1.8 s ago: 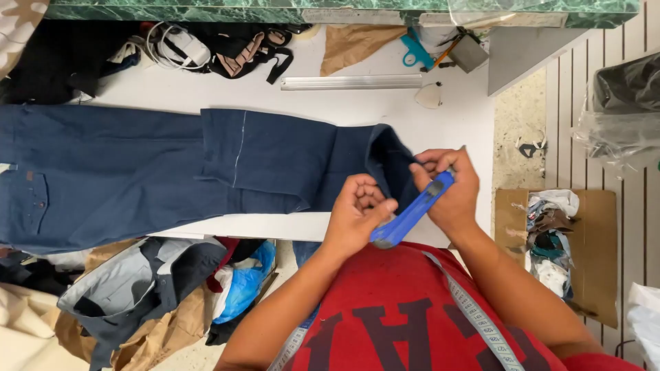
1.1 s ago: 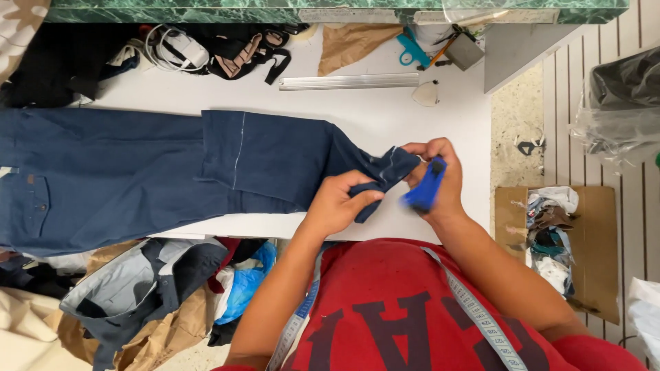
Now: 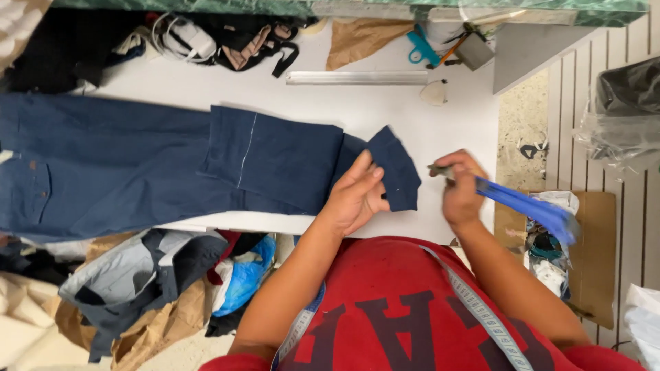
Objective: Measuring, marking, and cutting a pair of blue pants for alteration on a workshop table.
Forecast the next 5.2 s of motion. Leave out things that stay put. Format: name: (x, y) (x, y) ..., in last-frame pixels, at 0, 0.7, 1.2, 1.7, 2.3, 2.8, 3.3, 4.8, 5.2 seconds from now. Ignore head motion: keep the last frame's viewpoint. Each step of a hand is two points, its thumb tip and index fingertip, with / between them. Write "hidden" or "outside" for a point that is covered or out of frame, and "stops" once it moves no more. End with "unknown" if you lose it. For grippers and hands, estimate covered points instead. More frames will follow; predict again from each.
blue utility knife: (510, 199) (456, 246) (467, 221) (467, 226) (475, 235) (478, 184) (489, 187) (494, 159) (482, 185)
left hand: (383, 173)/(383, 161) (414, 173)/(409, 167) (393, 174)/(397, 175) (395, 154)/(398, 165) (399, 157)/(399, 166) (399, 170)/(383, 129) (412, 189)/(417, 159) (411, 178)/(405, 124) (389, 177)/(391, 119)
right hand: (456, 168)/(438, 167) (411, 213)/(415, 190) (430, 185)/(432, 179) (425, 189)/(429, 184) (418, 203)/(422, 198) (419, 177)/(412, 169) (426, 176)/(421, 165) (435, 152)/(429, 140) (422, 179)/(415, 170)

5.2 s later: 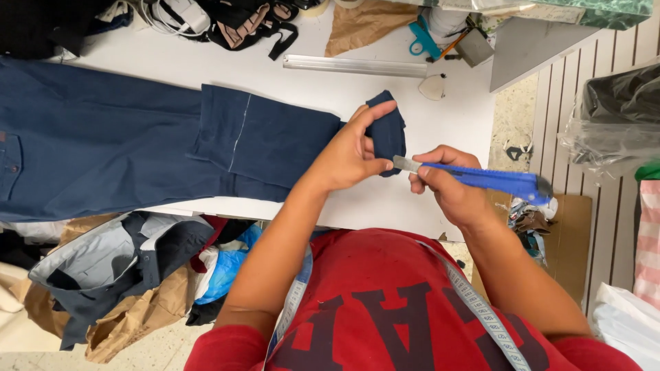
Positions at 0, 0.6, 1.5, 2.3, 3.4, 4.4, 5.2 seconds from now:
blue utility knife: (478, 178) (479, 168) (438, 174) (447, 223) (465, 229) (476, 176) (436, 139)
left hand: (387, 166)/(393, 106) (400, 171)/(402, 136) (373, 159)/(357, 126) (371, 156)/(377, 171) (380, 174)/(396, 190) (383, 143)/(387, 110) (329, 156)/(339, 162)
right hand: (420, 170)/(413, 160) (420, 158)/(412, 147) (387, 150)/(401, 145) (404, 180)/(405, 161) (420, 189)/(432, 187) (401, 151)/(404, 147) (388, 124)/(387, 131)

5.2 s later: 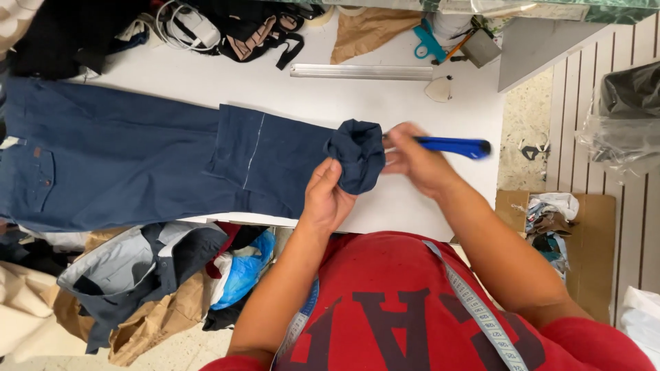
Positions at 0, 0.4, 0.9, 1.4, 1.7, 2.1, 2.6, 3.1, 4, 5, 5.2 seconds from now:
blue utility knife: (441, 144) (414, 157) (480, 217) (464, 166) (464, 156) (476, 165) (470, 181) (474, 158) (464, 142) (444, 152) (455, 158)
left hand: (336, 164)/(346, 169) (280, 147)/(289, 126) (365, 153)/(377, 132) (382, 159)/(382, 138) (386, 168)/(389, 163) (398, 180)/(402, 135) (389, 167)/(389, 116) (392, 169)/(391, 132) (388, 151)/(387, 127) (381, 158)/(375, 133) (344, 156)/(331, 143)
right hand: (393, 131)/(392, 137) (359, 164)/(351, 162) (416, 180)/(403, 164) (407, 159)/(406, 154) (402, 163)/(402, 152) (414, 155)/(414, 147) (408, 179)/(408, 173) (410, 155)/(410, 147) (407, 139)/(406, 131) (389, 141)/(398, 131) (396, 124)/(416, 124)

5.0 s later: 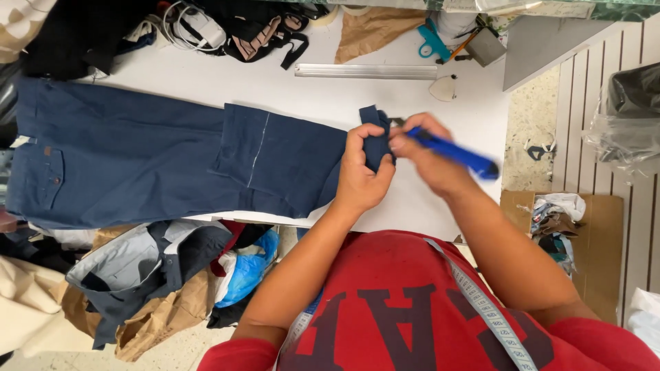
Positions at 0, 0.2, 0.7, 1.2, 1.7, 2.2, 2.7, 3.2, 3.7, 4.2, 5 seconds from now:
blue utility knife: (448, 149) (458, 156) (415, 179) (473, 211) (441, 224) (466, 224) (471, 228) (474, 162) (522, 189) (370, 53) (370, 53)
left hand: (385, 155)/(378, 130) (347, 153)/(335, 141) (367, 152)/(367, 173) (357, 158)/(368, 169) (363, 168)/(369, 173) (364, 183)/(370, 189) (353, 188)/(360, 196) (373, 222)/(382, 216) (292, 165)/(284, 139) (297, 171)/(283, 146) (343, 172)/(341, 147)
right hand: (392, 139)/(402, 129) (400, 122)/(420, 122) (371, 148)/(389, 143) (395, 188)/(382, 175) (381, 181)/(384, 181) (404, 184)/(415, 181) (399, 193)/(403, 192) (432, 161)/(430, 144) (463, 183)/(462, 185) (402, 153)/(415, 157) (418, 156)/(428, 140)

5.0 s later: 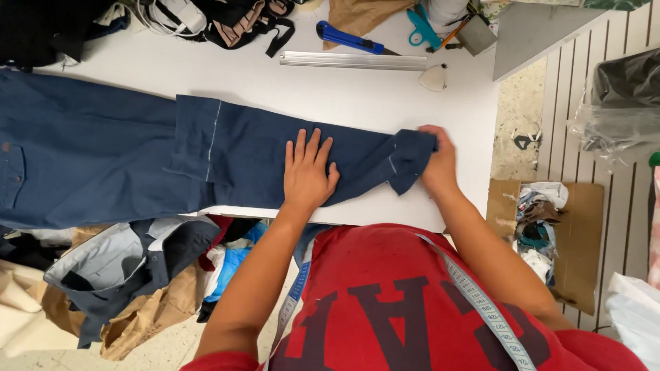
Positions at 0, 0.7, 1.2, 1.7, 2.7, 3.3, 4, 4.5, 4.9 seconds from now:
navy blue pants with chalk marks: (196, 154) (201, 161) (204, 161) (210, 160) (212, 163) (210, 163) (214, 163) stops
left hand: (333, 165)/(330, 139) (340, 153)/(327, 124) (343, 168)/(334, 137) (378, 206)/(375, 167) (361, 201)/(362, 166) (374, 201)/(375, 163) (386, 170)/(367, 135) (373, 177)/(371, 147) (387, 191)/(382, 149)
right hand: (409, 148)/(418, 132) (423, 167)/(432, 162) (504, 178)/(503, 170) (482, 189)/(486, 185) (503, 186)/(495, 175) (496, 146)/(494, 149) (497, 171)/(507, 178) (433, 195)/(462, 165) (397, 178)/(410, 148)

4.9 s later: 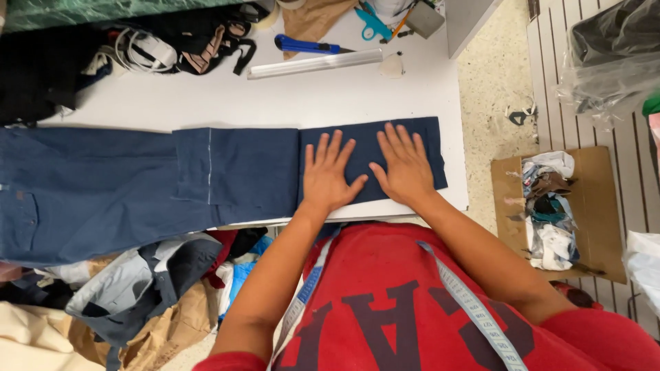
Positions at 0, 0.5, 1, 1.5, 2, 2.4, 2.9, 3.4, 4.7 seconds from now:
navy blue pants with chalk marks: (203, 179) (203, 179) (203, 179) (203, 179) (203, 179) (203, 179) (204, 180) (160, 210) (197, 187)
left hand: (365, 180)/(352, 141) (380, 171)/(377, 139) (380, 205)/(380, 154) (390, 186)/(378, 146) (397, 145)/(399, 117) (295, 169)/(279, 142) (184, 190)/(165, 204) (296, 240)/(310, 203) (224, 191)/(208, 166)
right hand: (372, 165)/(380, 135) (382, 170)/(377, 147) (421, 141)/(415, 124) (394, 176)/(414, 141) (403, 173)/(403, 156) (429, 168)/(457, 135) (457, 128)/(463, 112) (440, 143)/(433, 136) (444, 169)/(436, 162)

